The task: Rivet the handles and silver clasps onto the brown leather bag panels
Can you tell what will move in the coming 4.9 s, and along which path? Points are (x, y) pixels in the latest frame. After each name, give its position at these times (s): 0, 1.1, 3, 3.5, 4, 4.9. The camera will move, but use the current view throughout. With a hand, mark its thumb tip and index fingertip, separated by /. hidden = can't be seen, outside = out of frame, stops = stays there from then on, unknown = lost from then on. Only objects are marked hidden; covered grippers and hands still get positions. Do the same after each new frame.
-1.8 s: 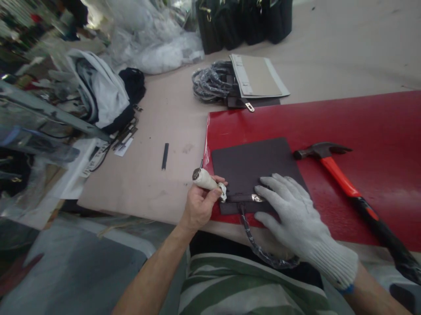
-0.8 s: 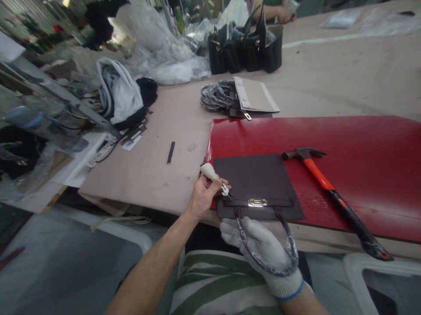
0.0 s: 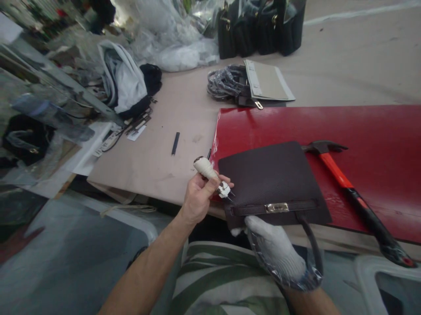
brown leather bag panel with handle and clasp strap: (271, 184) (271, 182) (264, 164) stops
white tape-wrapped two-prong punch: (211, 174) (211, 178) (234, 171) (237, 168) (238, 169) (230, 175)
claw hammer with red and black handle: (349, 189) (349, 189) (346, 190) outside outside (364, 194)
left hand: (220, 177)/(217, 176) (226, 184)/(224, 181) (239, 180)/(239, 177) (239, 181)/(237, 177) (240, 180)/(239, 176) (238, 180)/(239, 172)
right hand: (246, 213)/(242, 212) (241, 208)/(237, 217) (344, 192)/(351, 185) (390, 154)/(368, 162) (332, 192)/(333, 197) (298, 177)/(301, 179)

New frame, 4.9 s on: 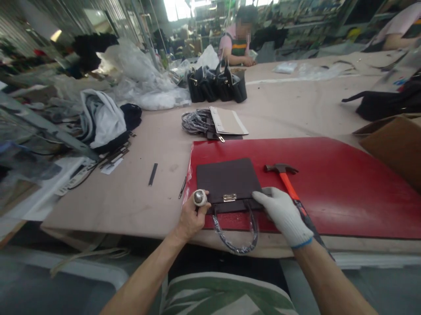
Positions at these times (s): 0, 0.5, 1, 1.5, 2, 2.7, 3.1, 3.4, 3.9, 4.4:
brown leather bag panel with handle and clasp strap: (228, 185) (224, 190) (209, 197) (207, 196) (207, 195) (207, 199) (207, 197) (205, 195) (198, 186) (198, 186)
white tape-wrapped two-prong punch: (200, 199) (181, 183) (204, 183) (204, 185) (206, 185) (207, 186) (211, 187) (211, 186) (214, 189) (217, 191)
left hand: (207, 202)/(207, 195) (195, 182)/(196, 184) (213, 186)/(218, 187) (215, 192)/(219, 191) (216, 191)/(219, 191) (219, 192)/(221, 193) (223, 197)/(223, 194) (223, 197)/(223, 193) (220, 199)/(220, 194) (222, 200)/(221, 197)
right hand: (251, 193)/(255, 195) (244, 204)/(242, 205) (225, 219)/(224, 215) (224, 216)/(221, 211) (224, 215)/(222, 211) (223, 221)/(227, 222) (228, 220)/(226, 220) (225, 217)/(224, 217) (228, 214)/(228, 213) (288, 201)/(289, 197)

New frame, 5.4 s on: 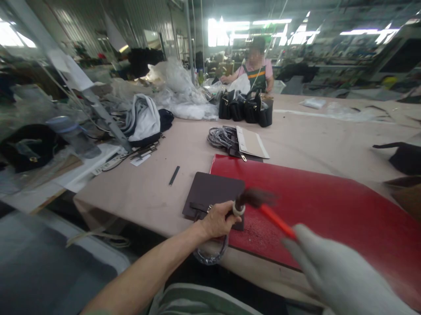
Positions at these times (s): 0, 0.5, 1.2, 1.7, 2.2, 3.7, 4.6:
brown leather bag panel with handle and clasp strap: (214, 197) (214, 197) (218, 198) (217, 196) (231, 199) stops
white tape-wrapped two-prong punch: (239, 208) (240, 208) (183, 178) (182, 186) (181, 193) stops
claw hammer with red and black handle: (294, 236) (300, 222) (306, 230) stops
left hand: (238, 219)/(237, 216) (239, 220)/(238, 218) (189, 184)/(184, 189) (191, 200)/(193, 198) (208, 212)/(212, 214) (183, 193)/(176, 195) (171, 178)/(165, 182)
right hand: (294, 246)/(304, 245) (294, 220)/(293, 212) (236, 226)/(236, 210) (233, 216)/(229, 208) (254, 213)/(246, 207) (244, 221)/(242, 204) (242, 217)/(241, 203)

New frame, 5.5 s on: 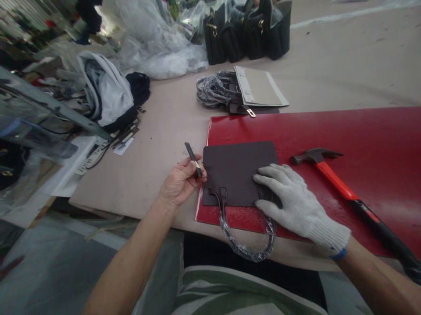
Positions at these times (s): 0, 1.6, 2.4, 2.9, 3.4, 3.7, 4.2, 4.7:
claw hammer with red and black handle: (353, 199) (353, 199) (352, 206) outside (323, 225) (344, 193) (335, 189) (335, 189)
flat black metal chisel: (193, 159) (230, 188) (236, 186) (240, 183) (240, 190) (238, 185) (235, 194) (230, 187)
left hand: (199, 163)/(201, 158) (237, 191)/(239, 187) (241, 193)/(242, 189) (241, 193)/(243, 190) (240, 192)/(243, 190) (240, 192)/(241, 188) (239, 195)/(242, 191) (239, 190)/(239, 186)

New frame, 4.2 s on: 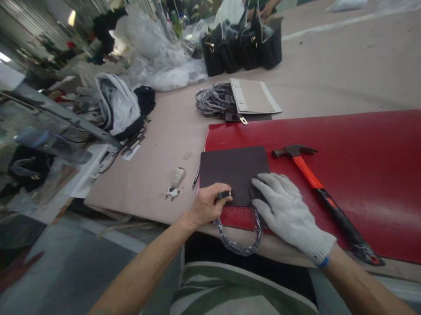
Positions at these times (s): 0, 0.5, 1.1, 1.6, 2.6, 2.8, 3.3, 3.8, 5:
claw hammer with red and black handle: (320, 191) (320, 191) (320, 191) (322, 191) (328, 196) (329, 198) (317, 183) stops
flat black metal chisel: (224, 194) (220, 189) (230, 190) (235, 186) (237, 187) (238, 183) (215, 169) (169, 168) (167, 172)
left hand: (229, 195)/(231, 191) (228, 191)/(229, 188) (235, 192)/(237, 189) (237, 192)/(238, 190) (237, 193)/(239, 190) (238, 193)/(239, 190) (221, 173)/(220, 173) (171, 169)/(168, 174) (196, 175)/(194, 176)
right hand: (256, 198)/(253, 183) (256, 196)/(253, 182) (256, 196)/(253, 182) (317, 193)/(319, 191) unknown

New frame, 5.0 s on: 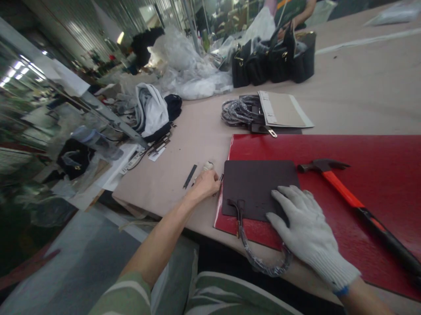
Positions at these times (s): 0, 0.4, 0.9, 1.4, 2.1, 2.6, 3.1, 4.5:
brown leather bag panel with handle and clasp strap: (259, 189) (259, 189) (259, 189) (259, 189) (259, 189) (259, 189) (259, 189) (261, 199)
claw hammer with red and black handle: (360, 208) (360, 208) (360, 208) (360, 208) (365, 214) outside hidden hidden
thin metal hole punch: (220, 182) (214, 174) (254, 193) (255, 194) (258, 197) (263, 199) (260, 201) hidden
left hand: (218, 183)/(217, 183) (219, 177)/(217, 177) (257, 193)/(255, 193) (257, 195)/(257, 195) (256, 201)/(262, 202) (258, 205)/(264, 206) (258, 205)/(263, 206) (229, 200)/(218, 195)
right hand: (272, 209)/(273, 193) (272, 211)/(273, 194) (273, 211)/(274, 194) (274, 211)/(274, 194) (362, 219)/(369, 216) (365, 219)/(360, 227) unknown

